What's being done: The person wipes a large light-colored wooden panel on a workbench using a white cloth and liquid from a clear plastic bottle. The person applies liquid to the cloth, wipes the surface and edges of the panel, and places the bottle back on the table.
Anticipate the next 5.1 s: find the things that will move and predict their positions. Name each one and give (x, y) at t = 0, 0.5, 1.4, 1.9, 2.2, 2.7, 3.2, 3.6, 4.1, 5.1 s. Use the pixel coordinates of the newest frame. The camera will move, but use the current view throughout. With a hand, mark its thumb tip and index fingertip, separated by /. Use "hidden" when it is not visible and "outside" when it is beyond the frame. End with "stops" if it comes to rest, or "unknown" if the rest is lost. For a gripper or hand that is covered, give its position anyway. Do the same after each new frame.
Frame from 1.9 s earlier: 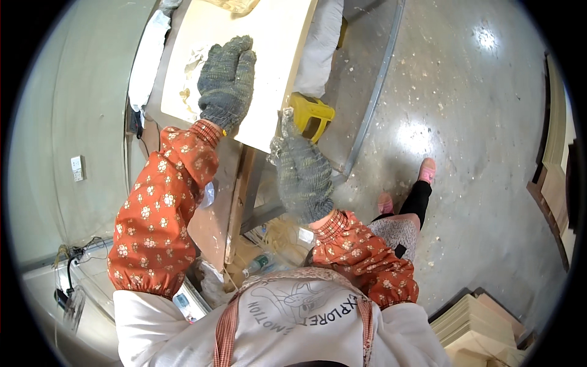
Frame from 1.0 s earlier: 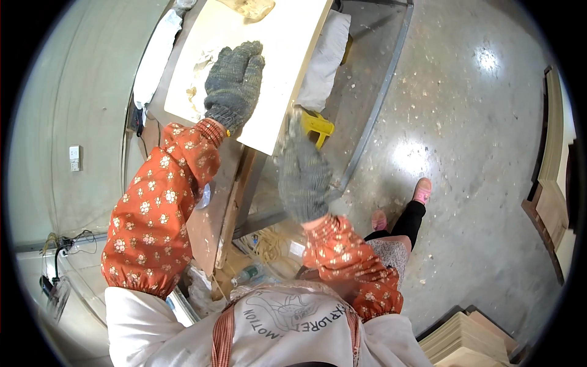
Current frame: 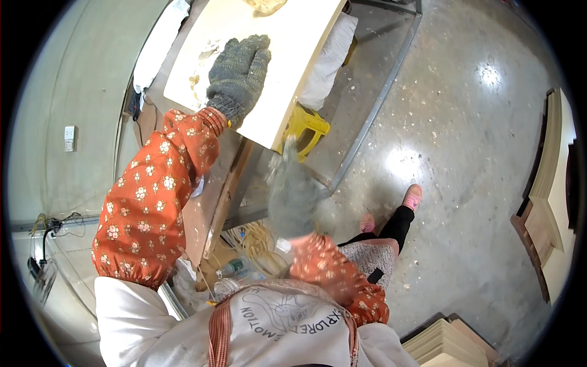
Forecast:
small black scraper blade: (283, 154) (291, 138) (345, 100) (369, 109) (414, 72) (439, 6) outside outside outside hidden
left hand: (266, 52)/(265, 40) (266, 55)/(266, 43) (276, 64)/(274, 47) (268, 78)/(269, 58) (264, 82)/(268, 56) (345, 22)/outside outside outside outside outside
right hand: (277, 174)/(283, 147) (281, 159)/(290, 132) (350, 116)/(336, 81) (390, 109)/(375, 95) (418, 68)/(408, 56) outside outside outside outside outside

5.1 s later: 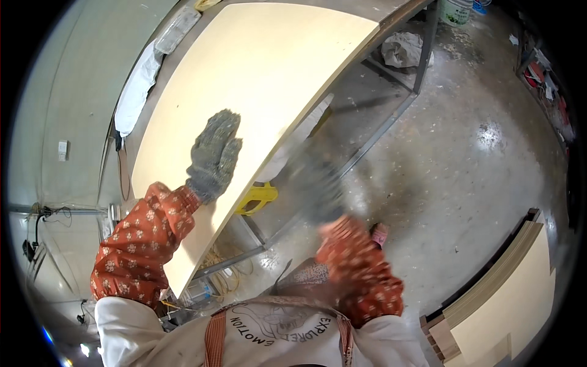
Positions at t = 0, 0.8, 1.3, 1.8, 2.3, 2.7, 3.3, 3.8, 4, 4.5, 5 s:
small black scraper blade: hidden (305, 112) hidden hidden hidden (408, 15) outside stops
left hand: (233, 142)/(235, 119) (244, 124)/(242, 106) (245, 122)/(242, 102) (244, 117)/(250, 104) (234, 134)/(241, 120) (232, 142)/(234, 126) (267, 163)/(256, 143) (196, 281)/(182, 268) (197, 289)/(185, 279) (202, 294)/(187, 287) (229, 194)/(216, 173)
right hand: (288, 167)/(282, 141) (293, 164)/(292, 141) (244, 231)/(236, 215) (242, 234)/(235, 220) (307, 150)/(291, 124) (398, 18)/(392, 2) (274, 97)/(266, 79) (281, 91)/(274, 76) (284, 89)/(279, 73) (276, 1)/outside (282, 2)/outside

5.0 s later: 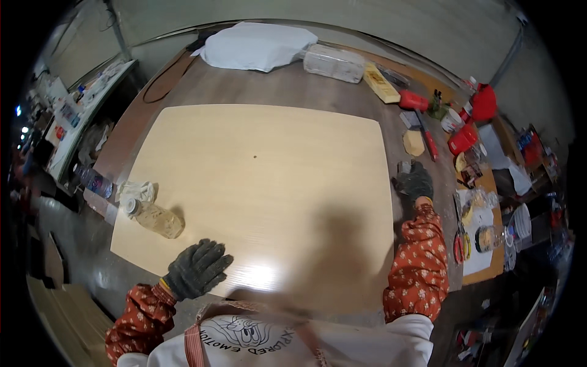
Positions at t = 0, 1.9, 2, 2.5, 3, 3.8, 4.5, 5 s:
gray sanding block: (405, 168) (285, 328) (350, 328) (301, 320) (240, 307) (149, 277) (118, 254) hidden
left hand: (225, 275)/(231, 258) (300, 241)/(319, 234) (304, 241)/(321, 234) (285, 251)/(302, 241) (210, 262)/(227, 258) (146, 221)/(155, 217) (157, 221)/(165, 215) (161, 204)/(163, 186)
right hand: (403, 176)/(415, 164) (280, 290)/(311, 302) (339, 288)/(366, 297) (286, 281)/(312, 284) (233, 273)/(251, 277) (169, 248)/(176, 256) (130, 248)/(136, 249) (169, 290)/(173, 285)

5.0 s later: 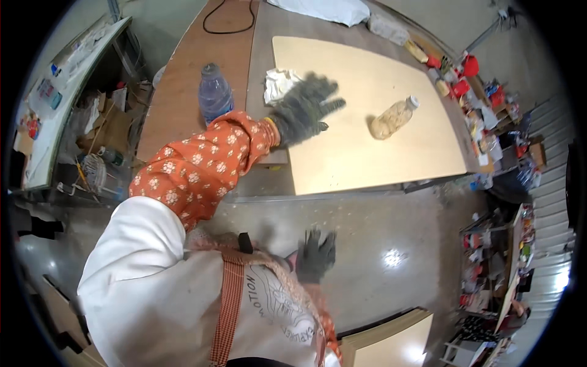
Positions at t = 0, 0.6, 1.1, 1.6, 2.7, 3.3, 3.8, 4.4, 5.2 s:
white wiping cloth: (280, 85) (297, 173) (296, 78) (298, 104) (244, 219) (306, 227) (318, 233) (319, 198) (302, 214)
clear plastic bottle of yellowish liquid: (393, 118) (393, 118) (393, 118) (393, 118) (393, 118) (393, 118) (393, 118) (367, 183) (329, 138)
gray sanding block: hidden hidden hidden hidden (460, 189) (445, 99) (451, 117) hidden hidden
left hand: (321, 125)/(334, 103) (319, 197)/(321, 173) (303, 82)/(296, 77) (298, 109)/(299, 99) (241, 207)/(242, 196) (292, 244)/(294, 225) (303, 256)/(305, 239) (316, 216)/(303, 204) (287, 248)/(279, 224)
right hand: (300, 241)/(314, 228) (336, 256)/(355, 243) (342, 285)/(362, 279) (377, 274)/(392, 264) (456, 190)/(468, 181) (435, 102)/(438, 94) (353, 100)/(359, 53) (364, 171)/(337, 164) (334, 147)/(305, 119)

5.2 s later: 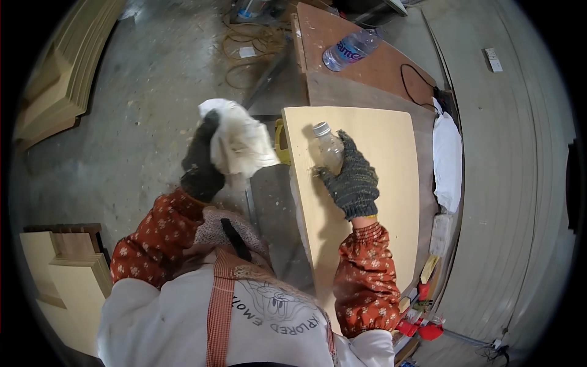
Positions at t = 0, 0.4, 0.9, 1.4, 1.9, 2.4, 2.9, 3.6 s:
white wiping cloth: (240, 140) (185, 166) (185, 169) (280, 113) (336, 107) (286, 110) (390, 110) (327, 109)
clear plastic bottle of yellowish liquid: (329, 150) (329, 121) (316, 118) (397, 133) (407, 158) (406, 160) (407, 164) (402, 164)
left hand: (205, 118)/(231, 110) (180, 164)/(166, 143) (180, 161)/(165, 143) (277, 121)/(276, 99) (330, 113)/(344, 111) (277, 114)/(290, 103) (388, 113)/(387, 107) (316, 114)/(329, 110)
right hand: (317, 170)/(341, 132) (334, 142)/(340, 107) (319, 137)/(321, 104) (371, 136)/(400, 126) (372, 146)/(403, 151) (373, 148)/(398, 150) (371, 153)/(392, 155) (368, 151)/(398, 157)

